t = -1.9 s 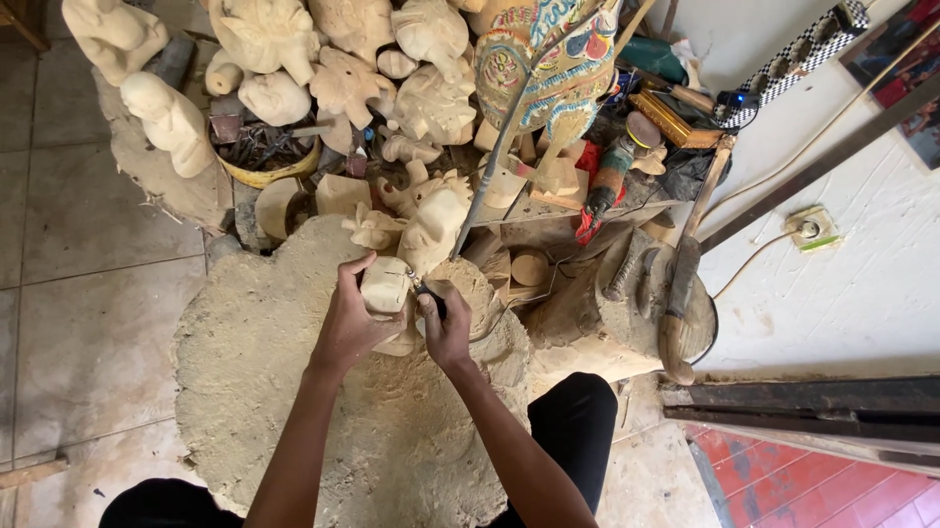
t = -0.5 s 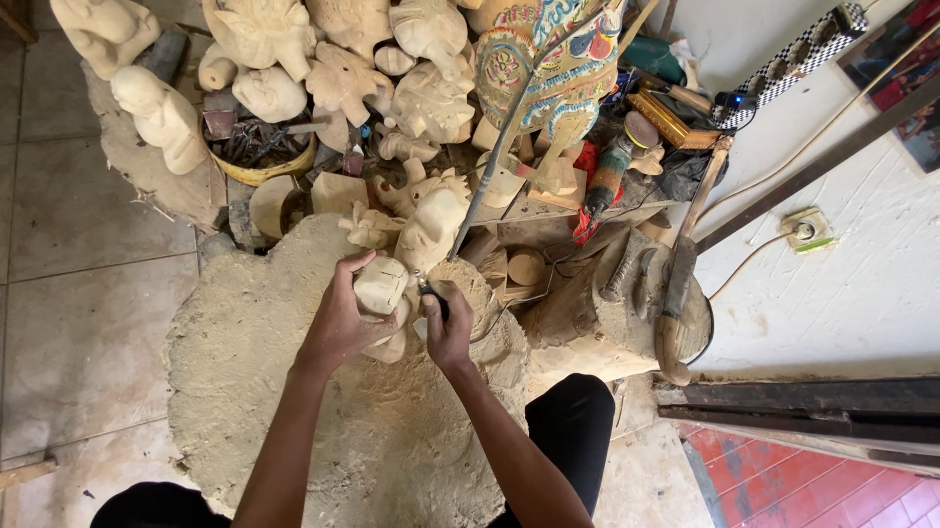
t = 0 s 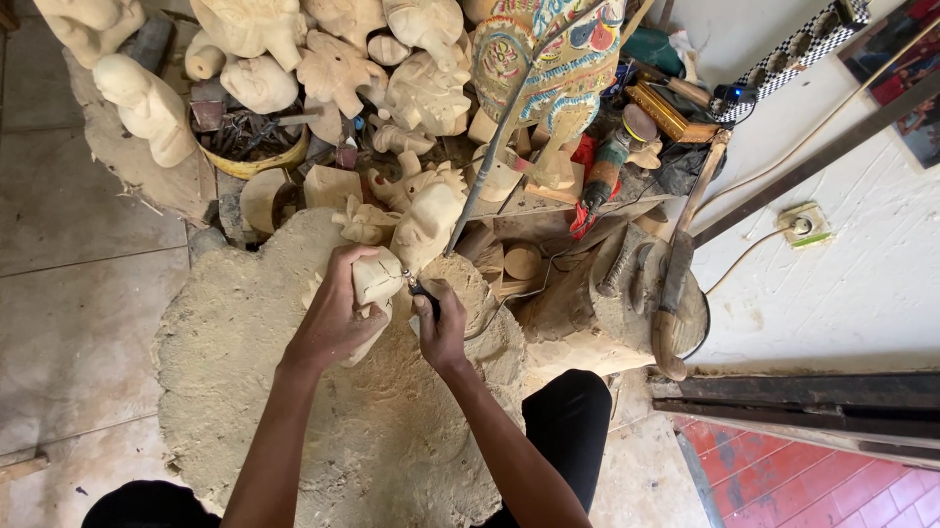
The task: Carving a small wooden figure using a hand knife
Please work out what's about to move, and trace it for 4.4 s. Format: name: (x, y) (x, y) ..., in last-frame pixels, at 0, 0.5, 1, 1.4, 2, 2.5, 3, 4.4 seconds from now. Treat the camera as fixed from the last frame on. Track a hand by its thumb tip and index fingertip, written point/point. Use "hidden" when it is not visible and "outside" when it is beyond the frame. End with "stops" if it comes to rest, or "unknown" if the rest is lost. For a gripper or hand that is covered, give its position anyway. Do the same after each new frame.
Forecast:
left hand: (380, 322)/(374, 256) (400, 299)/(374, 244) (394, 300)/(374, 241) (403, 303)/(385, 246) (396, 302)/(380, 247) (395, 306)/(379, 248) (395, 302)/(378, 246) (405, 287)/(378, 238)

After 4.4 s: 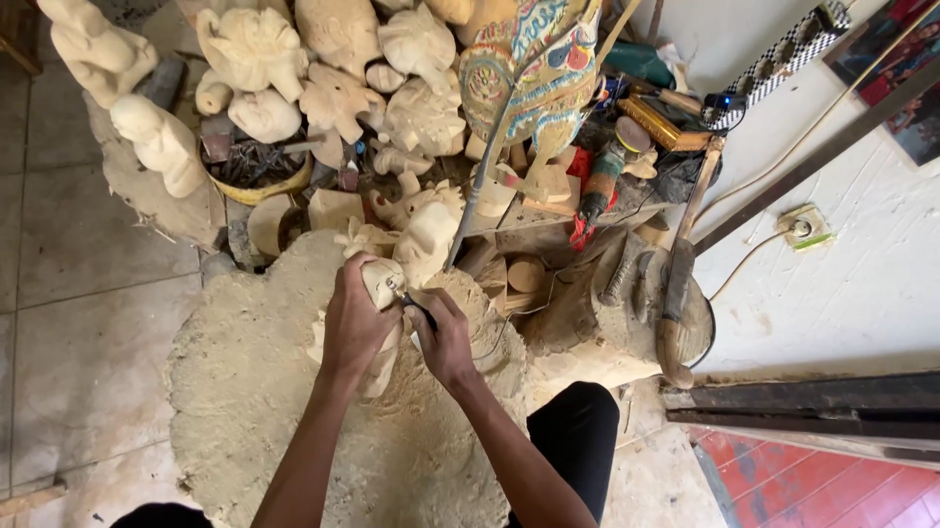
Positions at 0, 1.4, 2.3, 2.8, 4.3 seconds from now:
left hand: (404, 302)/(376, 256) (396, 301)/(363, 255) stops
right hand: (408, 305)/(407, 298) (418, 298)/(413, 286) (401, 305)/(396, 293) (398, 302)/(391, 290) (390, 308)/(384, 299)

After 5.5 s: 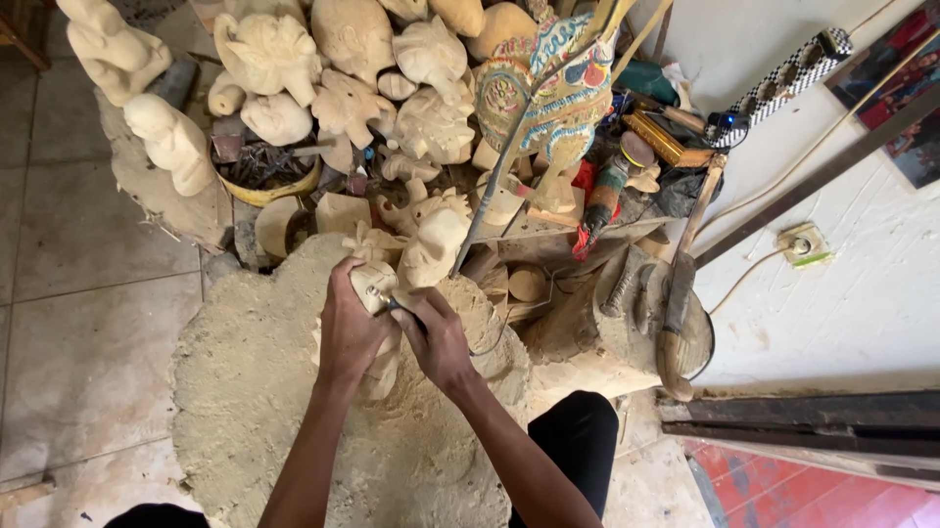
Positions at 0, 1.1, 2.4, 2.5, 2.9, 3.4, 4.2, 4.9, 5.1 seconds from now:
right hand: (395, 311)/(391, 300) (409, 304)/(406, 294) (414, 315)/(410, 303) stops

